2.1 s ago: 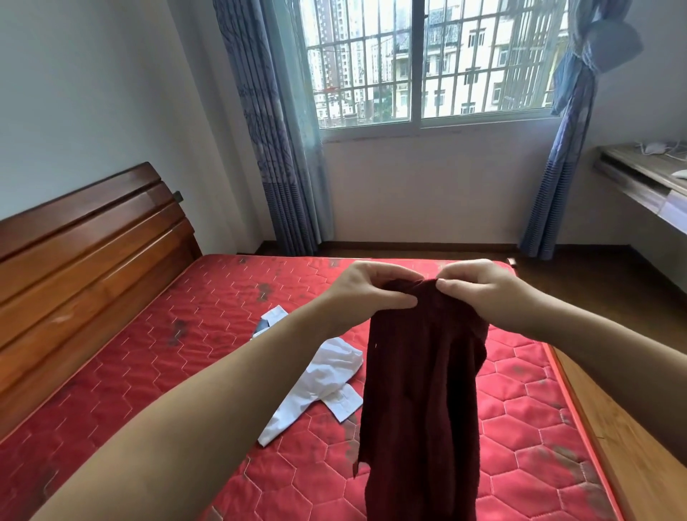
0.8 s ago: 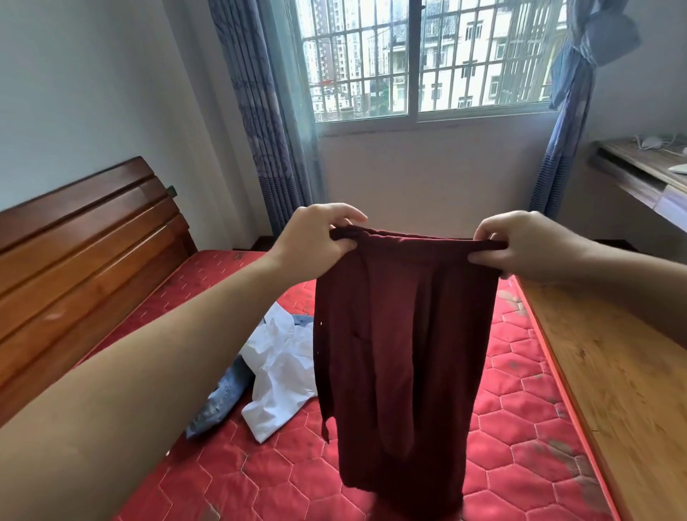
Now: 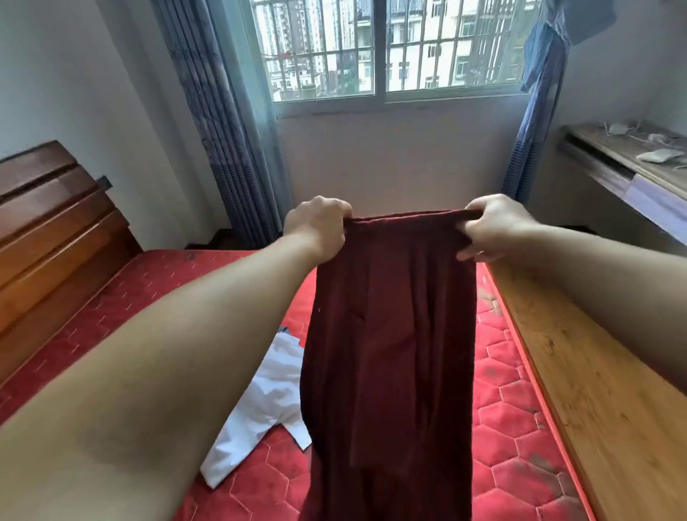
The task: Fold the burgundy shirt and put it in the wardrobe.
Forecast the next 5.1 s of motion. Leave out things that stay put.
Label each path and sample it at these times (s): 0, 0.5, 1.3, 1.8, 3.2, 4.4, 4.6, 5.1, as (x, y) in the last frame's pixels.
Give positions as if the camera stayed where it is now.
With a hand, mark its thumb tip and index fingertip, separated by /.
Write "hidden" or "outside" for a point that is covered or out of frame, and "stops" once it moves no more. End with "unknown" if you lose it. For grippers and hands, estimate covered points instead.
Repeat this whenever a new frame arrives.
burgundy shirt: (392, 360) (407, 196) (433, 467) (429, 493) (405, 467) (385, 441) (388, 446) (408, 452)
left hand: (341, 224)/(352, 218) (352, 98)/(360, 95) outside outside (362, 448)/(359, 451) (358, 431)/(350, 445) (358, 431)/(347, 443) (357, 440)/(351, 447)
right hand: (458, 228)/(454, 224) (523, 87)/(521, 80) outside outside (365, 409)/(378, 415) (345, 364)/(349, 370) (344, 379)/(344, 376) (358, 445)/(360, 427)

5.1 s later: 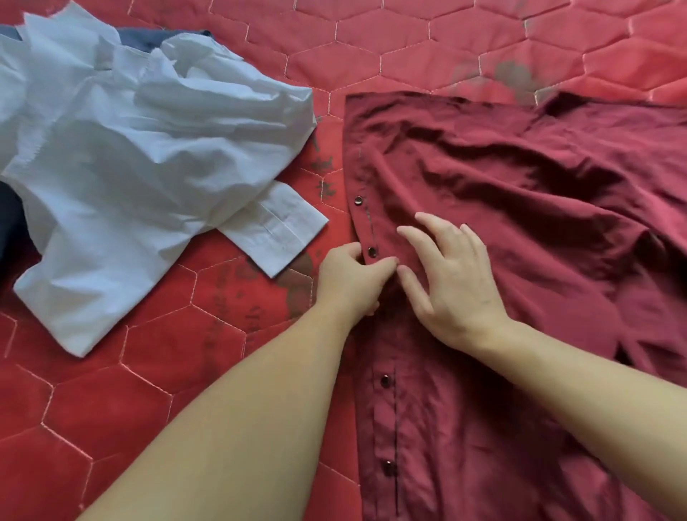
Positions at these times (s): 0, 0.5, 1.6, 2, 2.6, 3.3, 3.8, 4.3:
burgundy shirt: (537, 279) (580, 411) outside outside (611, 430) (572, 331) (562, 332) (563, 320)
left hand: (396, 258)/(384, 271) (400, 443)/(388, 454) outside outside (514, 340)/(497, 324) (483, 183)/(477, 173) (540, 280)/(519, 228) (544, 385)/(545, 335)
right hand: (403, 268)/(404, 230) outside/(403, 486) outside outside outside (655, 212)/(657, 208) (626, 226)/(628, 212) (586, 339)/(584, 291)

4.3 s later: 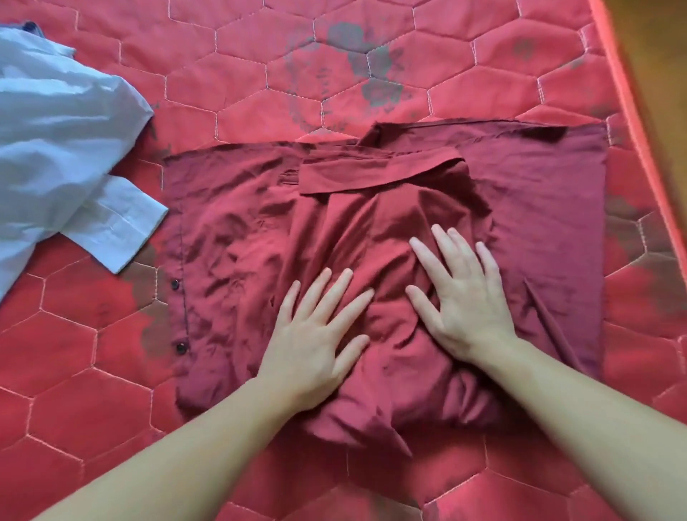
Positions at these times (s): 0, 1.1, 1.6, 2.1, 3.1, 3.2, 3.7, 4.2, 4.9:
burgundy shirt: (389, 274) (396, 303) (392, 307) (394, 302) (403, 293) (402, 295) (307, 290) (276, 304) (262, 295)
left hand: (367, 335)/(371, 290) (324, 449)/(325, 390) (284, 423)/(303, 405) (321, 435)/(331, 383) (385, 447)/(347, 402) (390, 432)/(346, 405) (228, 290)/(297, 323) (193, 322)/(197, 316) (211, 348)/(212, 348)
right hand: (409, 288)/(414, 244) (343, 460)/(356, 479) (361, 499)/(369, 508) (337, 420)/(335, 426) (582, 400)/(590, 434) (570, 376)/(578, 385) (241, 431)/(261, 407) (328, 289)/(324, 305) (129, 223)/(135, 203)

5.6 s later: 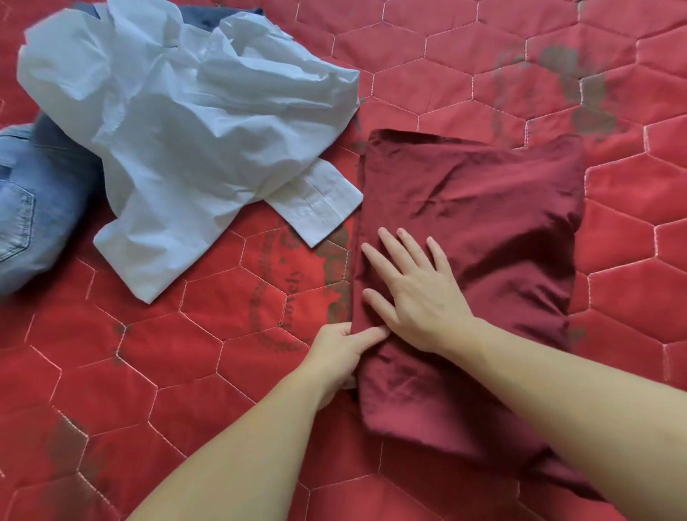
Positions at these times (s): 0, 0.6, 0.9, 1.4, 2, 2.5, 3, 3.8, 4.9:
burgundy shirt: (472, 290) (474, 322) (478, 330) (470, 370) (475, 395) (481, 425) (479, 425) (481, 433) (497, 466)
left hand: (393, 326)/(389, 335) (392, 379)/(367, 373) (409, 410)/(388, 401) (355, 439)/(353, 476) (428, 512)/(412, 493) outside (414, 506)/(420, 478) (410, 376)/(434, 406) (418, 519)/(409, 506)
right hand: (368, 291)/(371, 252) (504, 437)/(521, 376) (550, 442)/(568, 415) (547, 489)/(551, 503) outside outside (540, 456)/(563, 457) (549, 389)/(630, 418) outside

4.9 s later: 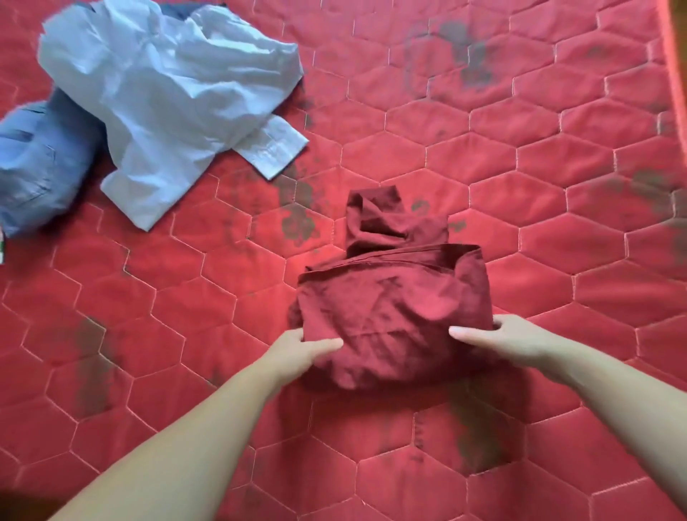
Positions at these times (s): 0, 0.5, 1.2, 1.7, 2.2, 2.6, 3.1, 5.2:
burgundy shirt: (395, 306) (386, 299) (386, 298) (394, 299) (387, 314) (382, 322) (383, 298) hidden
left hand: (342, 344)/(339, 343) (321, 303)/(326, 295) (353, 268)/(346, 251) (368, 304)/(384, 284) (375, 330)/(387, 330) (336, 323)/(314, 321) (347, 279)/(338, 239) unknown
right hand: (447, 335)/(459, 339) (447, 264)/(437, 264) (369, 236)/(382, 219) (360, 207)/(377, 200) (375, 301)/(381, 293) (416, 340)/(427, 312) (407, 247)/(418, 205) unknown

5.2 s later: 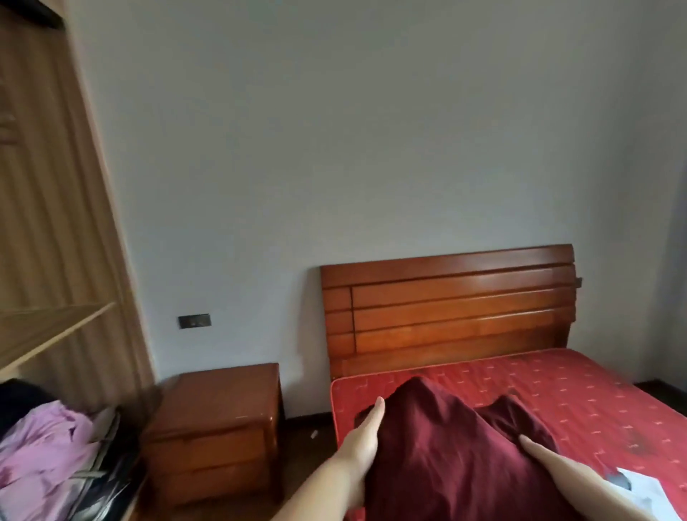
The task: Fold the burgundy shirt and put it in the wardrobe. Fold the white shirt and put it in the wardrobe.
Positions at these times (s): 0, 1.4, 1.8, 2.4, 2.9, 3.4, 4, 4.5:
burgundy shirt: hidden (101, 310) (69, 307) (12, 327) outside outside outside outside

